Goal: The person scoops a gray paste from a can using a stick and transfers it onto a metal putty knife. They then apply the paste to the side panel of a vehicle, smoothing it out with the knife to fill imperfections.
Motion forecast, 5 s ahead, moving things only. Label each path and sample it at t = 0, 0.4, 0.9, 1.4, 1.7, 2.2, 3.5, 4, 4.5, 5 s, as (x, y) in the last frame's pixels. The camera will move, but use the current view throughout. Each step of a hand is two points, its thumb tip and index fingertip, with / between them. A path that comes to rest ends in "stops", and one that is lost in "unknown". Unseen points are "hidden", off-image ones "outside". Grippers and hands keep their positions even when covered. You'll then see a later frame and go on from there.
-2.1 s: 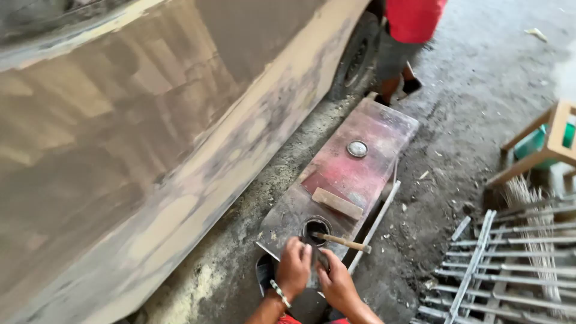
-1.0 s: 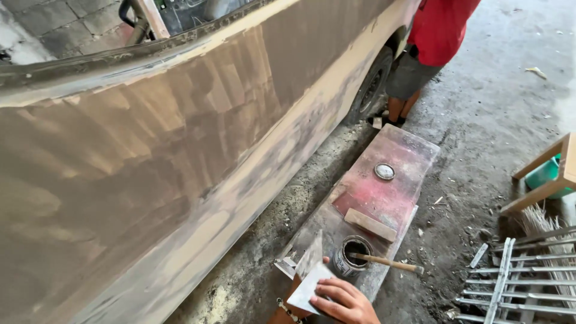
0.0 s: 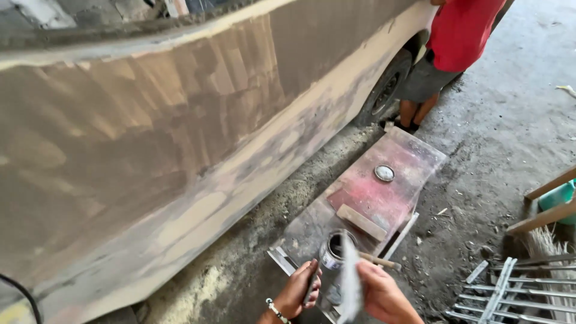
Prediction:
wooden stir stick: (376, 260) (376, 260) (364, 254) (365, 258) (368, 248) (373, 250) (384, 254) (403, 260) (409, 272) (403, 287)
metal putty knife: (311, 283) (313, 285) (308, 275) (316, 284) (333, 286) (339, 293) (319, 282) (318, 262) (333, 263) (331, 250)
metal putty knife: (349, 279) (369, 289) (377, 295) (387, 303) (386, 292) (397, 295) (418, 306) (444, 319) outside outside
left hand: (312, 259)/(318, 274) (296, 273)/(299, 274) (296, 275)/(296, 266) (306, 273)/(304, 267) (330, 274)/(331, 267) (338, 284)/(338, 278) (309, 269)/(308, 265) (307, 251)/(308, 250) (312, 241)/(317, 239) (314, 236)/(323, 238)
right hand: (361, 265)/(349, 262) (382, 285)/(374, 275) (373, 252)/(369, 251) (368, 260)/(366, 253) (372, 253)/(370, 248) (378, 254)/(375, 251) (410, 260)/(399, 256) (436, 266)/(422, 260) (447, 284)/(431, 274) (433, 320)/(420, 298)

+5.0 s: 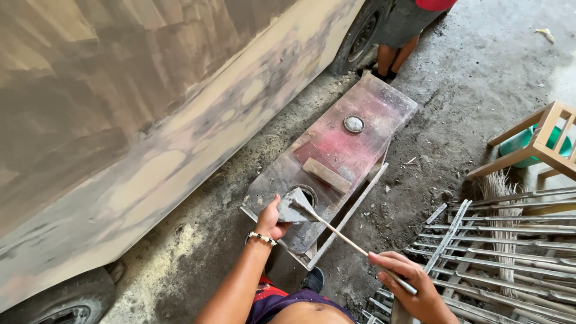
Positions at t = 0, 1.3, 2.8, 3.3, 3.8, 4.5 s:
wooden stir stick: (354, 245) (347, 254) (333, 207) stops
metal putty knife: (295, 209) (297, 204) (273, 220) (207, 261) (146, 293) (170, 265)
metal putty knife: (400, 311) hidden hidden hidden hidden (277, 279)
left hand: (278, 195)/(288, 197) (278, 190)/(289, 193) (243, 220)/(256, 213) (174, 258)/(192, 251) (105, 293)/(136, 278) (132, 269)/(158, 252)
right hand: (380, 275)/(370, 255) (380, 304)/(361, 286) unknown

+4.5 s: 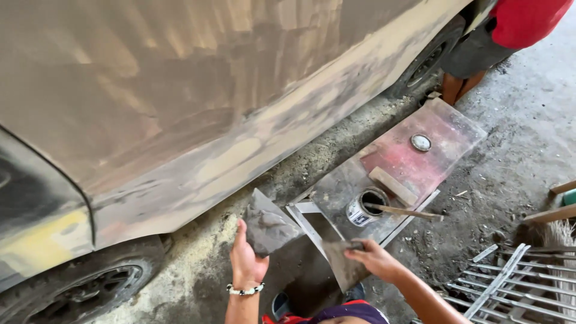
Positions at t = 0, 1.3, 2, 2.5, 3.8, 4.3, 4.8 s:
metal putty knife: (268, 225) (345, 234) (341, 233) (351, 244) (357, 267) (333, 254) (305, 200)
metal putty knife: (345, 263) (368, 236) (358, 217) (369, 231) (376, 255) (353, 242) (329, 191)
red-stained wooden board: (400, 171) (400, 171) (400, 171) (398, 160) (408, 177) (405, 192) (408, 178)
left hand: (238, 221)/(257, 211) (327, 222)/(341, 224) (319, 226)/(334, 226) (331, 234)/(343, 234) (337, 254)/(351, 255) (314, 240)/(327, 242) (286, 184)/(298, 188)
right hand: (348, 253)/(348, 248) (374, 249)/(367, 243) (370, 234)/(359, 237) (358, 244)/(351, 245) (398, 276)/(396, 277) (399, 297)/(397, 298) (337, 271)/(336, 266)

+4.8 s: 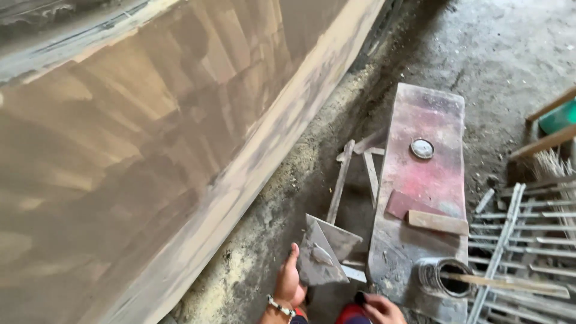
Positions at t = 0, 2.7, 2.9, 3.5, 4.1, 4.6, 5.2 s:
metal putty knife: (319, 258) (314, 150) (324, 151) (321, 151) (305, 150) (310, 139) (317, 155)
metal putty knife: (342, 239) (317, 129) (323, 134) (340, 115) (329, 127) (323, 135) (321, 117)
red-stained wooden board: (423, 193) (409, 102) stops
left hand: (291, 246)/(305, 241) (296, 162)/(302, 155) (305, 162)/(309, 156) (303, 165)/(308, 149) (301, 168)/(300, 156) (315, 147)/(302, 140) (312, 163)/(313, 158)

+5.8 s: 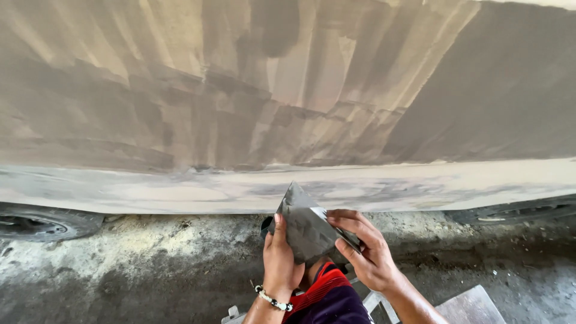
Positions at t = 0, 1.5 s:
metal putty knife: (301, 225) (307, 212)
metal putty knife: (340, 232) (336, 220)
left hand: (276, 217)/(295, 215) (295, 226)/(304, 207)
right hand: (337, 239)/(331, 219) (341, 231)/(330, 206)

